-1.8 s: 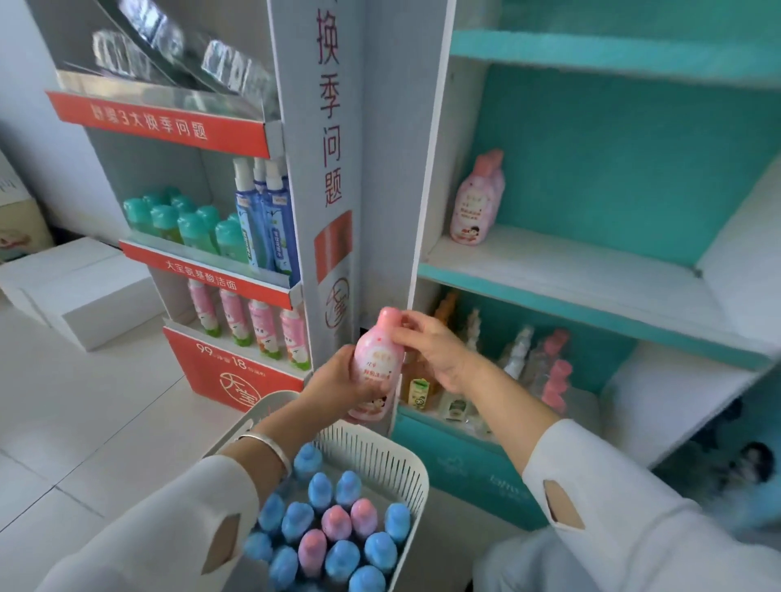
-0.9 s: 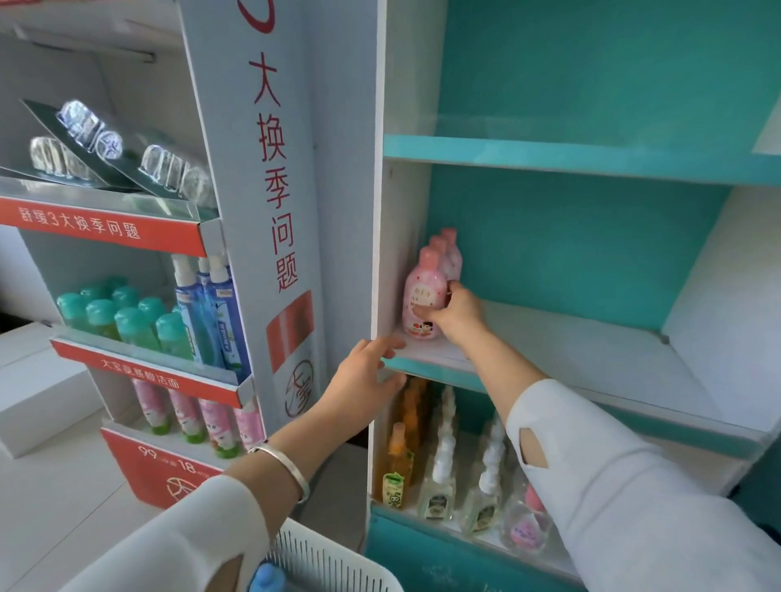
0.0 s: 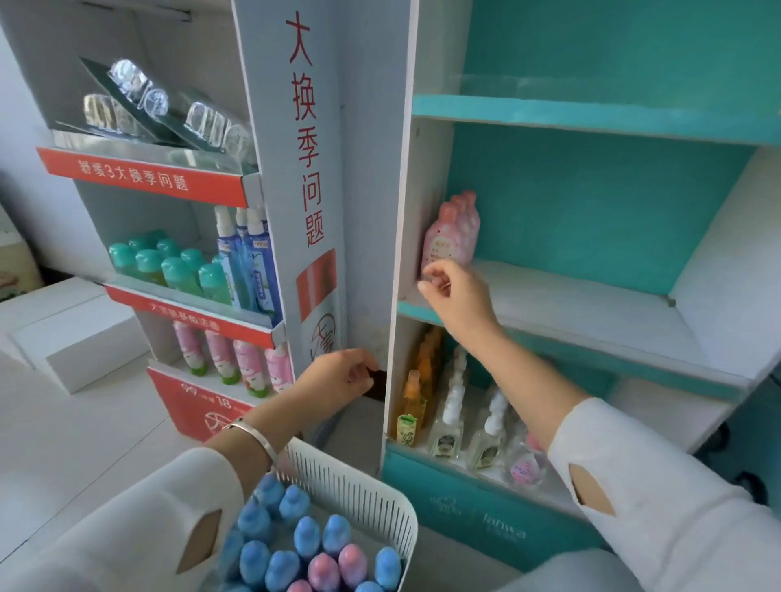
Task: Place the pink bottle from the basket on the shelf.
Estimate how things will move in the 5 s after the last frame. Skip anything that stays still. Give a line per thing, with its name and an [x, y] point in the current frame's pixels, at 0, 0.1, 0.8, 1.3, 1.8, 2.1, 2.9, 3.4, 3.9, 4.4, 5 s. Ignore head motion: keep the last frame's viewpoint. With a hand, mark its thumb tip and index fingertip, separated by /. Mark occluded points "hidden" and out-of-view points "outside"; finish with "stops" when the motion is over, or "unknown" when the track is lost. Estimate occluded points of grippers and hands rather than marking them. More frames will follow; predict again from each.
pink bottle: [323, 571] [323, 571] [323, 571] [311, 563] [311, 483] [318, 407] [437, 260] stops
pink bottle: [299, 587] [299, 587] [299, 587] [299, 587] [299, 587] [299, 587] [299, 587] [299, 587] [299, 587] [299, 587] outside
left hand: [369, 378]/[378, 366] [345, 399]/[353, 388] [300, 519]/[305, 516] [287, 558]/[290, 543] [317, 523]/[302, 491] [342, 452]/[316, 420] [388, 336]/[388, 318] [380, 344]/[388, 334] [334, 403]/[342, 392] [296, 522]/[306, 515] [297, 578]/[301, 575]
right hand: [420, 281]/[424, 270] [389, 335]/[387, 326] [310, 544]/[315, 546] [308, 539]/[317, 551] [314, 454]/[310, 447] [307, 438]/[321, 403] [424, 278]/[445, 255] [429, 276]/[456, 245] [369, 377]/[367, 362] [324, 517]/[315, 513] [339, 540]/[335, 536]

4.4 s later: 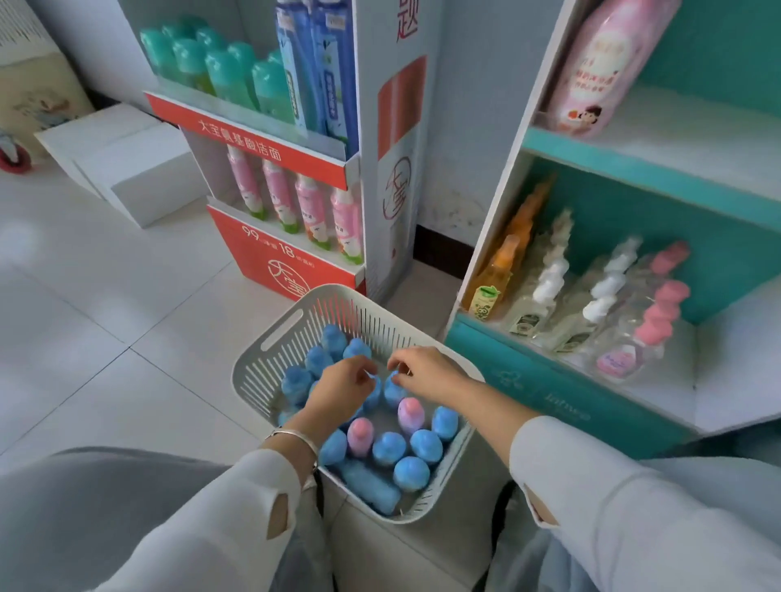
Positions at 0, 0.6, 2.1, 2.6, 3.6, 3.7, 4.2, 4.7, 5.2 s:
pink bottle: [360, 436] [365, 439] [601, 221] [736, 158] [703, 44] [700, 46] [714, 34] stops
left hand: [368, 374]/[377, 369] [363, 417]/[365, 415] [679, 132]/[669, 101] [777, 185]/[760, 143] [699, 77]/[702, 48] [698, 84]/[704, 53] [737, 64]/[744, 49] [478, 216]/[486, 207] [393, 348]/[404, 340]
right hand: [395, 374]/[385, 368] [404, 394]/[399, 389] [576, 240]/[590, 184] [779, 147]/[773, 126] [696, 47]/[738, 30] [689, 53]/[723, 37] [750, 53]/[730, 63] [539, 223]/[523, 220] [420, 363]/[414, 362]

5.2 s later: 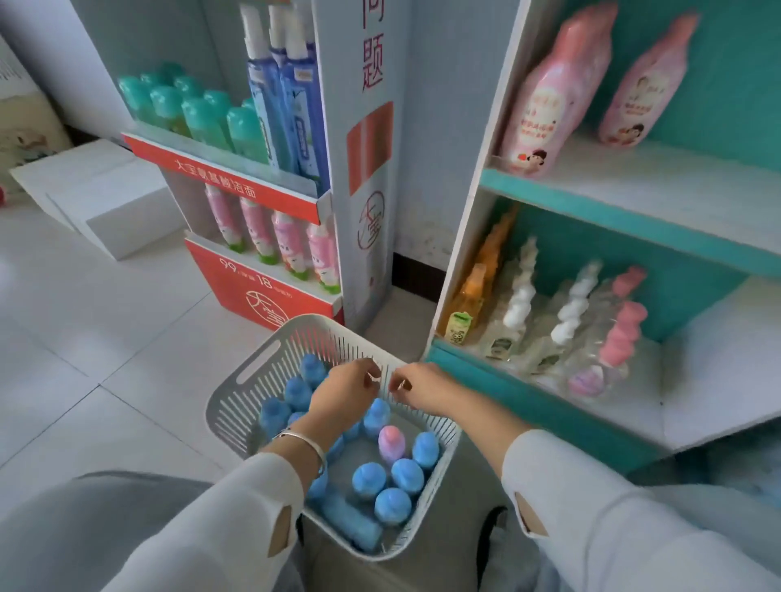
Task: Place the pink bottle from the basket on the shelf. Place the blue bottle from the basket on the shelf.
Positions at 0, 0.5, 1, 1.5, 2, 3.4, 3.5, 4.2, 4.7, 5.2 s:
pink bottle: [392, 443] [383, 441] [386, 411] [387, 371] [484, 247] [629, 108] [643, 97] stops
left hand: [368, 377]/[379, 369] [358, 411]/[363, 410] [367, 423]/[367, 402] [397, 391]/[382, 367] [525, 279]/[494, 214] [631, 161]/[640, 120] [617, 165]/[628, 128] [359, 358]/[372, 343] [350, 400]/[353, 399] [330, 413]/[331, 397]
right hand: [395, 391]/[390, 391] [387, 426]/[385, 421] [391, 391]/[390, 391] [401, 348]/[398, 323] [478, 258]/[493, 213] [655, 130]/[682, 99] [661, 135]/[666, 118] [415, 357]/[408, 347] [368, 403]/[362, 398] [347, 411]/[336, 397]

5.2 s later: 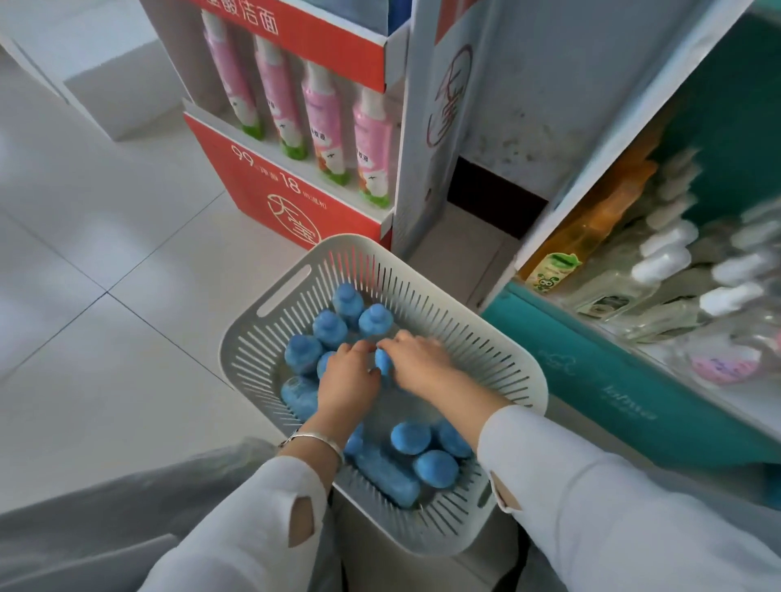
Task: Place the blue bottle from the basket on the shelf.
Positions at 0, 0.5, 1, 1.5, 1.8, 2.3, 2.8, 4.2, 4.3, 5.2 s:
blue bottle: [382, 363] [391, 355] [431, 326] [700, 263] hidden outside outside hidden hidden outside
blue bottle: [368, 400] [368, 400] [368, 400] [368, 400] hidden hidden hidden [372, 388] [376, 389] [501, 373]
left hand: [372, 364]/[373, 342] [382, 365]/[381, 338] [435, 372]/[409, 310] [738, 264]/[666, 242] unknown
right hand: [391, 361]/[378, 340] [400, 345]/[397, 333] [456, 310]/[434, 288] [756, 209]/[652, 203] unknown

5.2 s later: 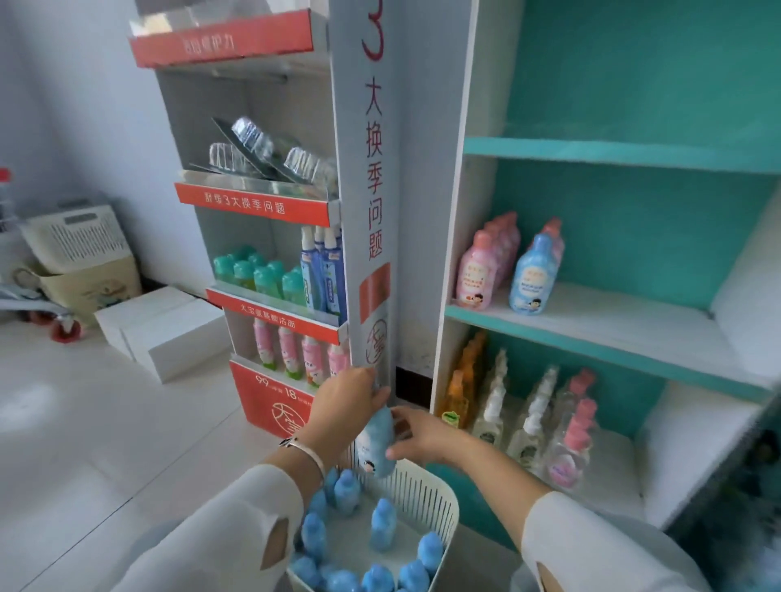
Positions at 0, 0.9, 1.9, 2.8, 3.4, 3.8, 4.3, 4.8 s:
blue bottle: [375, 437] [536, 263] [530, 284] [523, 283] stops
blue bottle: [383, 524] [383, 524] [383, 524] [383, 524] [383, 524] [393, 515] [378, 506] [372, 450]
left hand: [383, 380]/[365, 387] [523, 294]/[514, 261] [524, 320]/[520, 281] [397, 418]/[402, 410] [376, 492]/[383, 480] [384, 512]/[395, 498] [376, 477]/[378, 475] [380, 400]/[361, 411]
right hand: [382, 454]/[376, 421] [522, 273]/[542, 245] [520, 287]/[539, 264] [428, 417]/[422, 405] [388, 491]/[384, 485] [398, 493]/[397, 492] [386, 494]/[385, 481] [372, 460]/[376, 433]

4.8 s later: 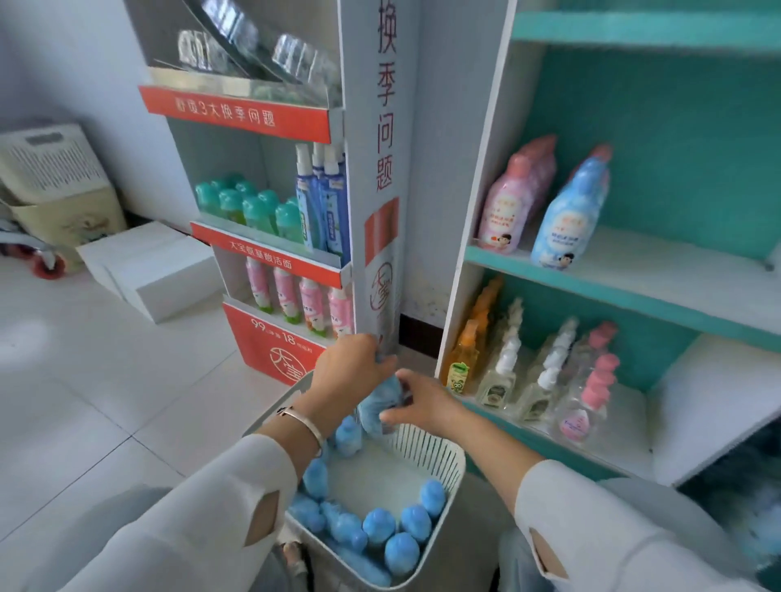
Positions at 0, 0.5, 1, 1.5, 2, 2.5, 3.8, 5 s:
blue bottle: [379, 404] [469, 304] [584, 268] [679, 207] [642, 204] [635, 206] [635, 206] hidden
blue bottle: [348, 436] [348, 436] [348, 436] [348, 436] [348, 436] [348, 436] [348, 436] [370, 426]
left hand: [390, 352]/[369, 364] [471, 353]/[452, 301] [611, 293]/[579, 258] [653, 246]/[658, 214] [635, 240]/[631, 219] [637, 240]/[635, 218] [349, 407]/[356, 401] [363, 410]/[371, 400]
right hand: [380, 416]/[384, 386] [462, 305]/[468, 298] [605, 250]/[589, 240] [668, 218]/[684, 205] [632, 211]/[650, 201] [642, 218]/[665, 205] [380, 400]/[376, 398] [383, 415]/[383, 394]

